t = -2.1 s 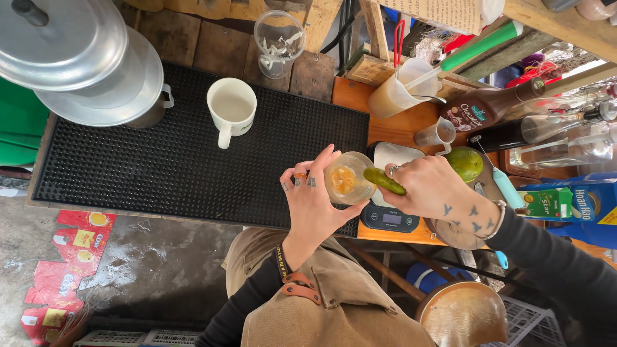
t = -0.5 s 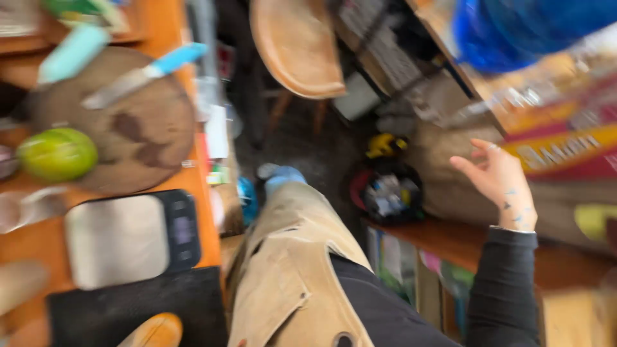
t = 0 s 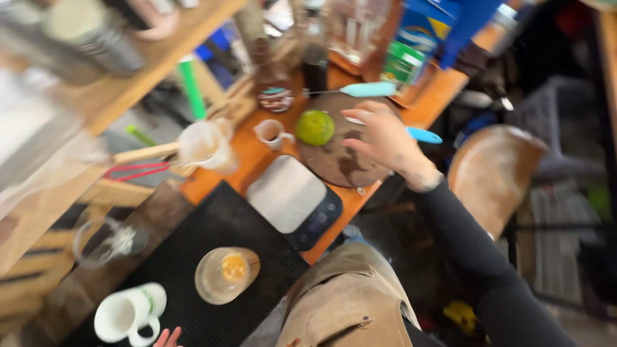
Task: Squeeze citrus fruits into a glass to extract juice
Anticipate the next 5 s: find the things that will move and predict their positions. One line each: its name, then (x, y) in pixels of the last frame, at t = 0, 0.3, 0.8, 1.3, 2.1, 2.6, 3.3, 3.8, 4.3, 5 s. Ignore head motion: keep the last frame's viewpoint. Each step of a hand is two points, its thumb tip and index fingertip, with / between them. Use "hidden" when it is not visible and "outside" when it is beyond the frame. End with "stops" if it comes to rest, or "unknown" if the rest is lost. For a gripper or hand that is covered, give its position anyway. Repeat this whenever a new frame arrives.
green-skinned orange half: (315, 127) (304, 130) (317, 115) (206, 275) (219, 272) (221, 269) (198, 272) (207, 268) (205, 274) (201, 261)
right hand: (345, 146)/(344, 114) (315, 153)/(299, 117) (311, 128)/(305, 111) (219, 301)/(176, 276) (221, 298)/(203, 271) (221, 292)/(209, 270) (193, 319)/(167, 275) (205, 319)/(175, 281) (189, 320)/(185, 285) (189, 308)/(191, 277)

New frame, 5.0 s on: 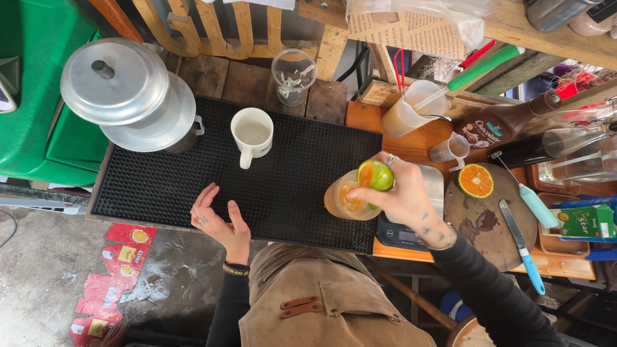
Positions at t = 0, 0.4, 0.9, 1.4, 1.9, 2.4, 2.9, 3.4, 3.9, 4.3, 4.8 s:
green-skinned orange half: (375, 176) (382, 180) (386, 183) (381, 179) (382, 170) (386, 173) (387, 178) (382, 174) (381, 174) (387, 179) (388, 178)
right hand: (351, 196)/(368, 179) (372, 215)/(377, 160) (362, 203)/(391, 173) (359, 181)/(384, 180) (390, 163)/(376, 167) (371, 195)/(390, 152) (362, 184)/(386, 168) (371, 176)/(379, 176) (376, 202)/(382, 157) (367, 198)/(393, 175) (366, 182)/(386, 176)

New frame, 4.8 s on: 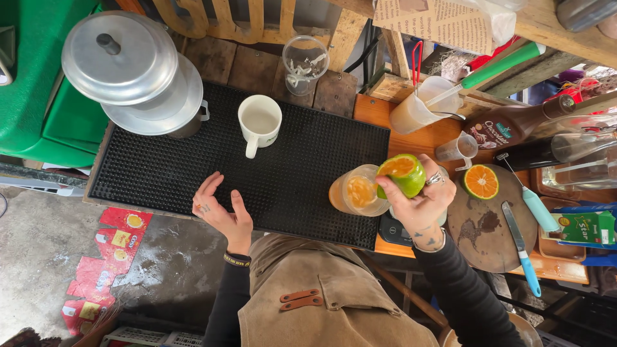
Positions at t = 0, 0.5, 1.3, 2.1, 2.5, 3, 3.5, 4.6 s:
green-skinned orange half: (402, 175) (402, 163) (397, 178) (400, 174) (395, 168) (401, 172) (406, 176) (408, 162)
right hand: (379, 179)/(399, 173) (402, 162)/(390, 158) (374, 197)/(403, 163) (402, 174)/(395, 180) (388, 186)/(393, 146) (386, 183)/(405, 157) (387, 177)/(410, 172) (387, 183)/(402, 158)

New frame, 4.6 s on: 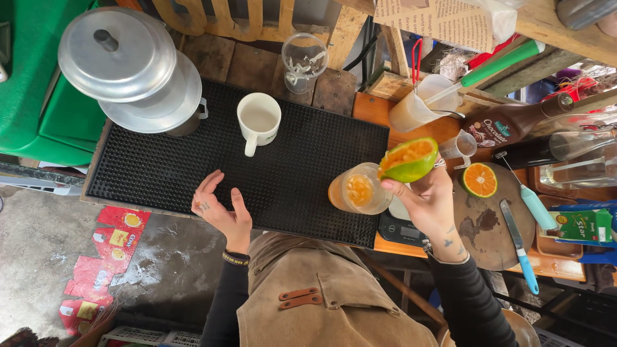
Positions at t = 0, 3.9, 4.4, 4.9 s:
green-skinned orange half: (479, 179) outside (436, 187) (369, 188)
right hand: (387, 182)/(402, 157) outside/(588, 163) (402, 218)/(417, 153) (365, 212)/(369, 167)

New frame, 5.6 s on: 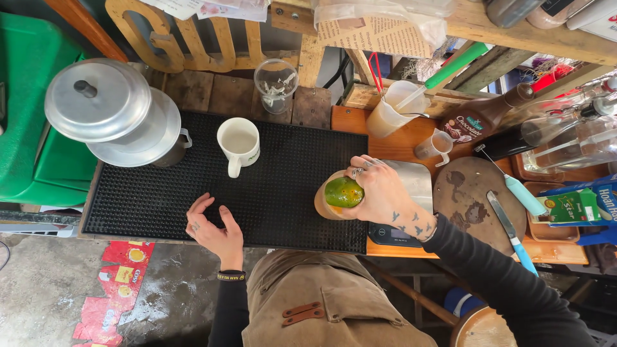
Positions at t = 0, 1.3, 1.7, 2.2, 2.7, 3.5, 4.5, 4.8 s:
green-skinned orange half: (344, 192) (368, 181) (363, 186) (362, 185) (365, 173) (372, 183) (364, 171) (365, 173)
left hand: (218, 208)/(213, 201) (216, 206)/(212, 200) (215, 206)/(211, 201) (215, 206)/(212, 201) (215, 206)/(211, 200) (216, 204)/(211, 199) (215, 206)/(211, 200) (248, 193)/(229, 182)
right hand: (337, 213)/(347, 183) (343, 217)/(353, 163) (334, 208)/(347, 179) (331, 197)/(348, 187) (354, 201)/(359, 149) (339, 205)/(368, 173) (367, 163)/(355, 158) (347, 211)/(358, 149)

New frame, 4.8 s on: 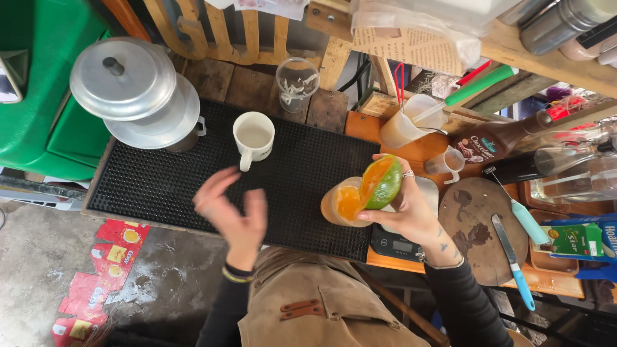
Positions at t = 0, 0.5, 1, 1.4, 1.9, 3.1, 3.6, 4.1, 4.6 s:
green-skinned orange half: (381, 182) (388, 190) (391, 202) (387, 198) (385, 197) (405, 197) (395, 199) (388, 188) (386, 175)
left hand: (262, 188)/(245, 175) (381, 229)/(404, 163) (390, 229)/(402, 185) (386, 225)/(381, 185) (387, 220)/(365, 191) (399, 223)/(423, 179) (394, 221)/(376, 195) (397, 216)/(358, 193) (394, 224)/(412, 155)
right hand: (359, 217)/(377, 157) (364, 215)/(397, 173) (364, 212)/(393, 194) (365, 209)/(394, 196) (358, 213)/(388, 198) (379, 209)/(407, 178) (369, 208)/(399, 194) (363, 198)/(390, 192) (370, 202)/(383, 166)

